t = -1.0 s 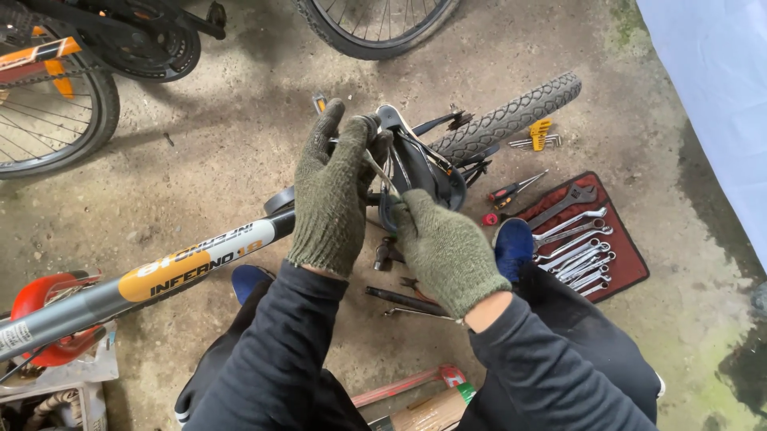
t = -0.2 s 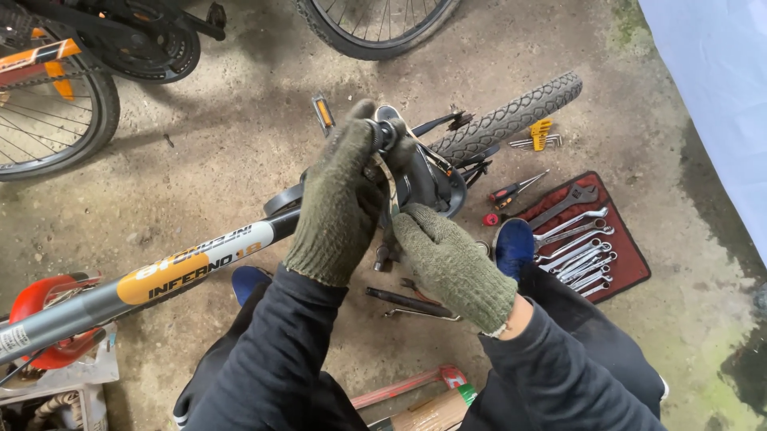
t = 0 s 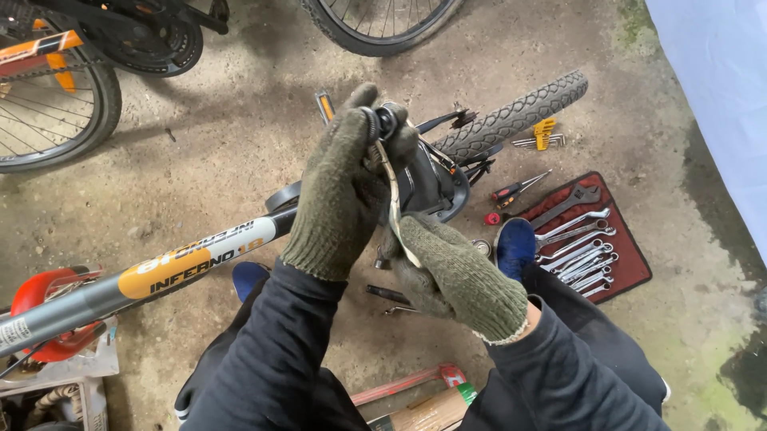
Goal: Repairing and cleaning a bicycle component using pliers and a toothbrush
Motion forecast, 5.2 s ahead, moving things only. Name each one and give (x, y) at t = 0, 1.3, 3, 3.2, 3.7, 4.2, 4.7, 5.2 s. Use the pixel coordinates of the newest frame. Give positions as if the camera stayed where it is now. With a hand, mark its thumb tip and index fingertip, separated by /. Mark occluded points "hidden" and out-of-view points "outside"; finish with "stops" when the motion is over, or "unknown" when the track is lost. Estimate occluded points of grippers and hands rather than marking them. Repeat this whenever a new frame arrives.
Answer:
green and white toothbrush: (394, 199) (414, 197) (404, 207) (418, 185) (425, 179) (419, 184) (423, 181) (433, 172)
black metal saddle clamp: (380, 123) (412, 135) (406, 151) (393, 134) (390, 139) (388, 141) (393, 146) (358, 134)
left hand: (354, 123)/(373, 91) (393, 141)/(400, 95) (393, 151)/(387, 101) (376, 137)/(373, 91) (381, 132)/(369, 103) (377, 131)/(363, 108) (379, 135)/(371, 108) (335, 129)/(345, 98)
right hand: (408, 223)/(388, 252) (433, 220)/(408, 250) (410, 249)/(405, 223) (426, 213)/(434, 193) (434, 211)/(440, 193) (428, 223)/(436, 196) (432, 215)/(440, 190) (438, 204)/(443, 194)

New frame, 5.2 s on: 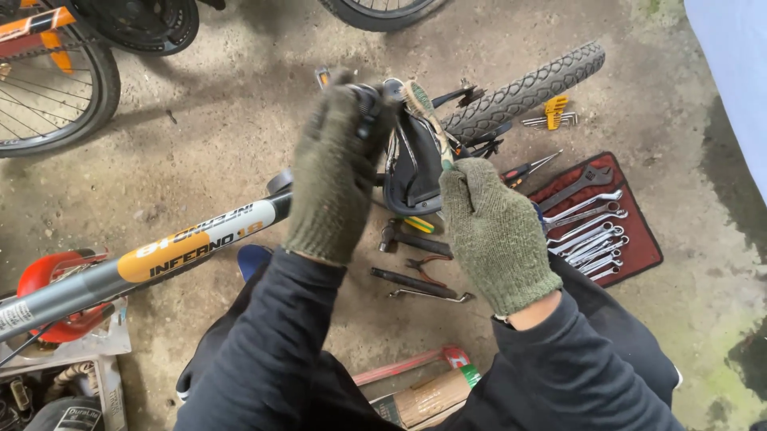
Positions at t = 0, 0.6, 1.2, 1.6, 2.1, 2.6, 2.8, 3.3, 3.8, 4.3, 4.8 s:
green and white toothbrush: (443, 151) (412, 179) (440, 160) (382, 217) (442, 152) (424, 148) (427, 147) (442, 139) (467, 120) (447, 124) (435, 133)
black metal saddle clamp: (364, 110) (413, 127) (389, 119) (346, 112) (389, 155) (409, 171) (413, 173) (434, 169) (440, 153) (431, 133) (422, 136)
left hand: (339, 103)/(350, 72) (392, 123)/(395, 80) (371, 108)/(389, 69) (317, 101)/(353, 51) (373, 123)/(404, 88) (392, 152)/(414, 112) (395, 152)/(416, 111) (409, 144)/(428, 114) (423, 152)/(432, 121) (419, 140)/(417, 107) (400, 145)/(397, 114)
right hand: (449, 184)/(454, 174) (424, 232)/(413, 203) (438, 200)/(433, 194) (421, 249)/(390, 221) (452, 186)/(448, 161) (432, 195)/(435, 152) (428, 197)/(436, 148) (447, 188)/(444, 152) (460, 171)/(463, 139) (440, 169)/(452, 134) (425, 155)/(446, 147)

